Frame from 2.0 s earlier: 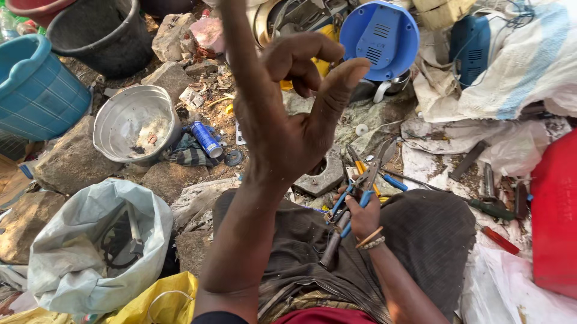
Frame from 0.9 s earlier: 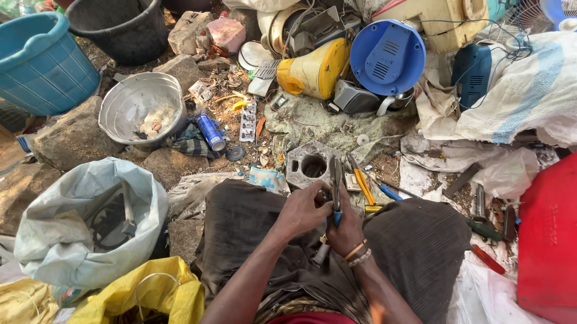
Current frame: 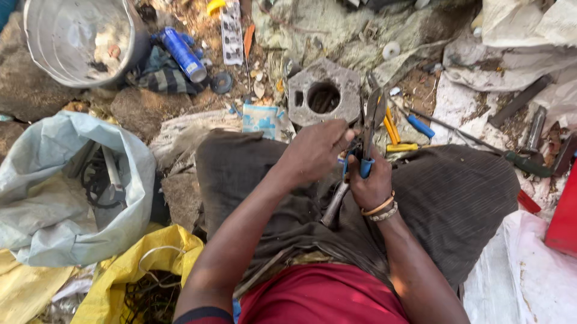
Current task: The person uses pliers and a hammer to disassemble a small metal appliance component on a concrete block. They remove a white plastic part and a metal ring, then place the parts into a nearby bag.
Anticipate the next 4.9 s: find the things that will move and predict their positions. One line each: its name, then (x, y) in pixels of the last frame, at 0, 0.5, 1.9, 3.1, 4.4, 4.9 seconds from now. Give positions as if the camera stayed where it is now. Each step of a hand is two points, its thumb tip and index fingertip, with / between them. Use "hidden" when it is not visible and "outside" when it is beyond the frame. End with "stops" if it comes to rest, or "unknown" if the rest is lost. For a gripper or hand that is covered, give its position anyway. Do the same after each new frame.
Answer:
blue-handled cutting pliers: (368, 140) (371, 136) (391, 153) (346, 149) (327, 96) (328, 98)
short dark cable with connector: (353, 148) (356, 139) (288, 112) (276, 87) (303, 104) (313, 93)
left hand: (353, 133)/(340, 134) (356, 144)/(349, 135) (275, 91)/(292, 94) (273, 81)/(282, 88) (281, 96)/(283, 87) (293, 96)/(290, 93)
right hand: (350, 154)/(355, 134) (352, 149)/(359, 129) (400, 159)/(375, 129) (337, 152)/(335, 140) (316, 122)/(323, 100) (325, 104)/(342, 73)

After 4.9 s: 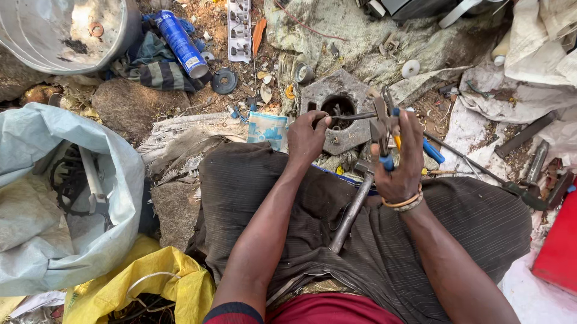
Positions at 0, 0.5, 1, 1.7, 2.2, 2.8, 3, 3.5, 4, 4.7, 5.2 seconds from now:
blue-handled cutting pliers: (384, 135) (361, 166) (350, 153) (348, 150) (351, 146) (351, 139) (347, 137) (344, 138) (327, 148) (340, 147) (341, 165)
short dark cable with connector: (352, 116) (355, 109) (356, 97) (357, 97) (356, 99) (357, 92) (355, 93) (357, 91) (353, 94) (347, 99) (325, 102)
left hand: (329, 117)/(325, 113) (322, 121)/(323, 118) (326, 118)/(326, 114) (330, 118)/(332, 116) (329, 117)/(329, 117) (354, 137)/(341, 132) (364, 149)/(346, 148) (361, 152)/(346, 142) (345, 156)/(334, 150) (317, 115)/(316, 110) (292, 108)/(291, 100)
right hand: (377, 139)/(409, 112) (353, 184)/(359, 187) (345, 179)/(355, 154) (338, 175)/(354, 148) (348, 169)/(353, 145) (350, 166)/(349, 163) (348, 170)/(344, 159) (347, 181)/(346, 158) (342, 188)/(337, 170) (347, 194)/(339, 166) (355, 201)/(341, 166)

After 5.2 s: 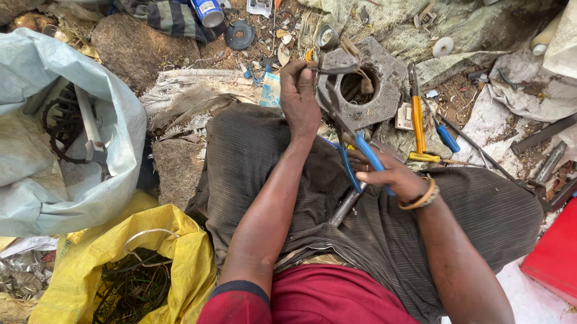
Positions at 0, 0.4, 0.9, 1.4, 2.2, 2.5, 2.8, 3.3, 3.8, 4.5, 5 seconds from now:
blue-handled cutting pliers: (352, 140) (364, 138) (363, 142) (374, 125) (382, 122) (381, 123) (460, 97) (456, 117) stops
short dark cable with connector: (344, 69) (339, 47) (363, 89) (338, 138) outside hidden hidden hidden hidden hidden hidden
small grey metal cylinder: (326, 38) (326, 38) (326, 38) (326, 38) (326, 38) (326, 38) (326, 38) (326, 34) (370, 27) (423, 90) (404, 94)
left hand: (308, 71)/(308, 63) (340, 59)/(319, 31) (371, 64)/(360, 32) (332, 92)/(331, 83) outside (150, 299)/(144, 300) (218, 244)/(214, 228) (326, 38)/(319, 33) (363, 28)/(364, 30) (304, 32)/(296, 18) (339, 98)/(342, 97)
right hand: (362, 178)/(350, 141) (367, 173)/(353, 151) (363, 168)/(355, 145) (376, 136)/(372, 137) (383, 138)/(383, 134) (386, 140)/(385, 132) (456, 111)/(457, 104) (436, 137)/(439, 129) (417, 95)/(398, 90) (392, 96)/(404, 90) (388, 101)/(415, 83)

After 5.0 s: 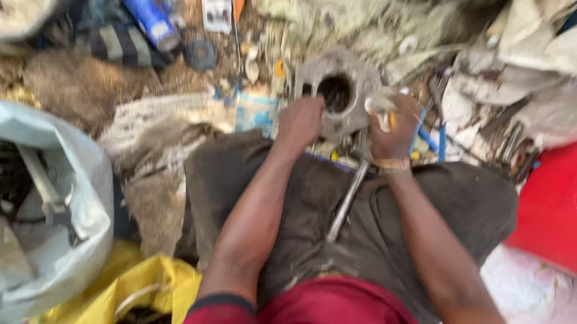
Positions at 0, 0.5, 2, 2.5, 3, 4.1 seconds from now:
small grey metal cylinder: (382, 103) (382, 116) hidden hidden hidden (342, 119)
white plastic disc with metal shaft: hidden hidden (398, 138) (415, 120) hidden (20, 187)
left hand: (318, 111)/(321, 109) (364, 118)/(358, 88) (395, 168)/(405, 145) (381, 139)/(382, 104) (321, 60)/(324, 63) (175, 163)/(158, 157)
right hand: (368, 111)/(392, 92) (404, 112)/(385, 109) (431, 167)/(416, 139) (434, 146)/(426, 116) (429, 220)/(410, 150) (362, 108)/(339, 96)

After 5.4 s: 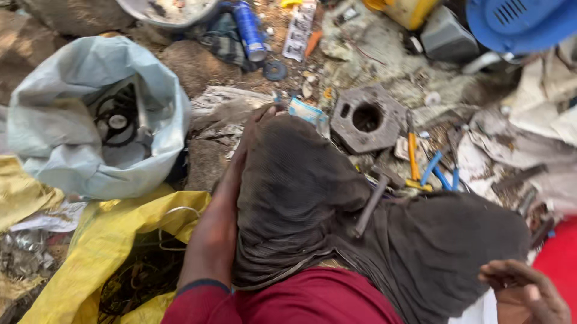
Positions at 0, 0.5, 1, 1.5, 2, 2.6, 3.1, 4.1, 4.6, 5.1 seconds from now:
slotted metal plate: hidden hidden outside outside outside outside outside (364, 51) (374, 74) (373, 136)
thin metal panel with red lettering: hidden hidden outside outside outside outside outside (327, 100) (309, 192) (316, 186)
left hand: (269, 127)/(268, 119) (267, 163)/(275, 164) (268, 175)/(274, 179) (274, 165)/(283, 169) (242, 131)/(253, 135) (315, 7)/(315, 19) outside (308, 90)/(303, 76) (298, 173)/(302, 168) (302, 167)/(303, 161)
right hand: (531, 282)/(507, 263) (491, 280)/(467, 252) (516, 297)/(489, 266) (537, 322)/(508, 290) (481, 258)/(455, 232) (379, 105)/(399, 98) (376, 106)/(396, 105) (365, 72)/(363, 59) (396, 76)/(406, 64) (360, 127)/(358, 126)

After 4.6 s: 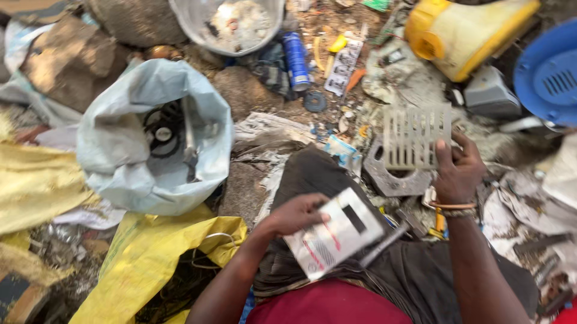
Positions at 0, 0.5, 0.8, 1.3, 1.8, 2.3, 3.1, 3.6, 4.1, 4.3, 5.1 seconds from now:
slotted metal plate: (417, 137) (401, 185) outside hidden hidden hidden hidden hidden hidden hidden hidden
thin metal panel with red lettering: (334, 233) (341, 228) (342, 219) (340, 208) (404, 189) (455, 242) (410, 204) (384, 221) (384, 239) (379, 253) (367, 252)
left hand: (328, 218)/(332, 211) (332, 212)/(333, 204) (332, 207)/(332, 201) (328, 191)/(333, 185) (375, 194)/(378, 176) (409, 258)/(429, 252) (402, 249)/(408, 191) (369, 200)/(356, 219) (358, 206)/(365, 236) (355, 230)/(364, 233) (370, 225)/(363, 229)
right hand: (438, 143)/(449, 132) (390, 173)/(387, 170) outside (369, 139)/(365, 129) (457, 191)/(458, 177) (476, 235)/(471, 221) (445, 215)/(448, 187) (424, 226)/(425, 207) (393, 239)/(409, 212) (380, 258)/(389, 227) (397, 249)/(389, 231)

